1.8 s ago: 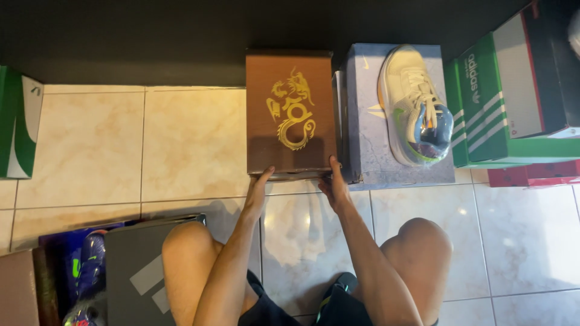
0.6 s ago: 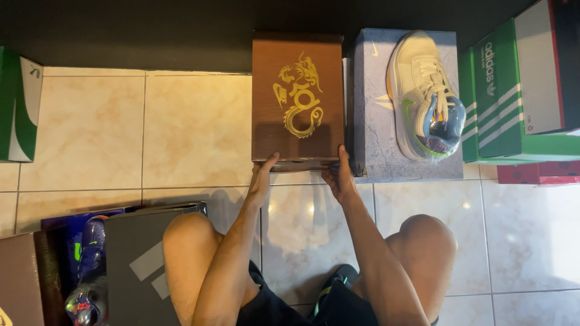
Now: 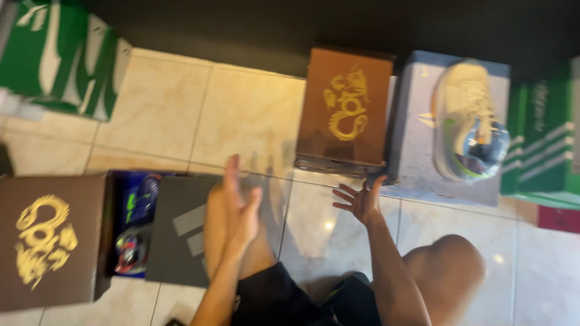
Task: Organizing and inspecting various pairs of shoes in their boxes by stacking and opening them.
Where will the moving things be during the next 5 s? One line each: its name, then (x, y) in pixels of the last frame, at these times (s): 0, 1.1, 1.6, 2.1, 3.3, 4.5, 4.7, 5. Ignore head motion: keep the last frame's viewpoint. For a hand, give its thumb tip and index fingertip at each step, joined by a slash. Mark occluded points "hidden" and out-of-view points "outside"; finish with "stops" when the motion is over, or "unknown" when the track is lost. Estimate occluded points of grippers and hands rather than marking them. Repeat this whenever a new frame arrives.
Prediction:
brown shoebox with gold dragon: (47, 239) (52, 221) hidden hidden (426, 124) (430, 128) stops
left hand: (257, 185)/(232, 159) (62, 271)/(76, 262) unknown
right hand: (388, 174)/(365, 184) (325, 214)/(324, 219) (307, 215)/(309, 214) (287, 266)/(287, 214) (423, 179)/(446, 151) (447, 172)/(465, 149) (446, 173)/(464, 149) (442, 175)/(462, 152)

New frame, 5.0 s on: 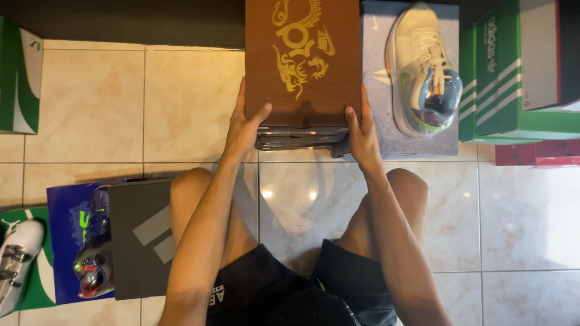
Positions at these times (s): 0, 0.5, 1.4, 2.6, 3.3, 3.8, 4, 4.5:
brown shoebox with gold dragon: hidden hidden hidden (253, 64) (262, 65) (271, 82) (260, 76) (236, 76)
brown shoebox with gold dragon: (303, 53) (302, 58) (315, 53) (312, 48) (335, 116) (412, 110) (430, 111) (431, 110)
left hand: (274, 103)/(247, 76) (257, 115)/(237, 101) (223, 98)/(248, 114) (253, 116)/(262, 124) (258, 120)/(254, 123) (261, 129)/(251, 133) (230, 121)/(217, 136) (213, 124)/(222, 128)
right hand: (345, 107)/(360, 83) (348, 105)/(360, 83) (356, 101)/(359, 104) (340, 119)/(356, 135) (370, 201)/(364, 183) (417, 227)/(417, 188) (435, 232)/(436, 192) (434, 226)/(438, 187)

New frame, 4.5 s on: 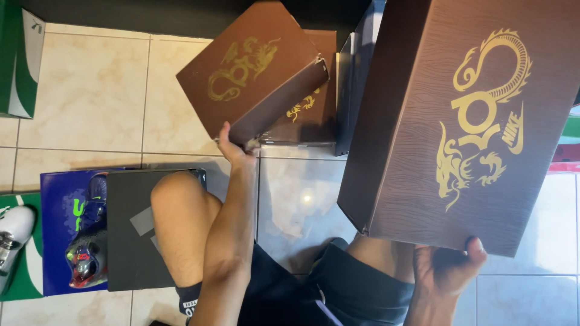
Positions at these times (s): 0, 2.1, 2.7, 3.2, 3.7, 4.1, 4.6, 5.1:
brown shoebox with gold dragon: (251, 74) (109, 76) (352, 48) (361, 44) (351, 33) (353, 34) (351, 34) (350, 24)
brown shoebox with gold dragon: (476, 122) (328, 88) hidden hidden hidden hidden hidden hidden
left hand: (226, 123)/(235, 128) outside outside (334, 60)/(301, 43) (310, 70)/(284, 41) (309, 69)/(286, 40) (307, 70)/(285, 42) (309, 69)/(284, 58)
right hand: (472, 242)/(469, 201) (354, 161)/(328, 156) (469, 122)/(422, 117) (398, 112)/(394, 112) (394, 106)/(398, 101) (391, 109)/(400, 102) (391, 110)/(399, 101) (307, 144)/(311, 138)

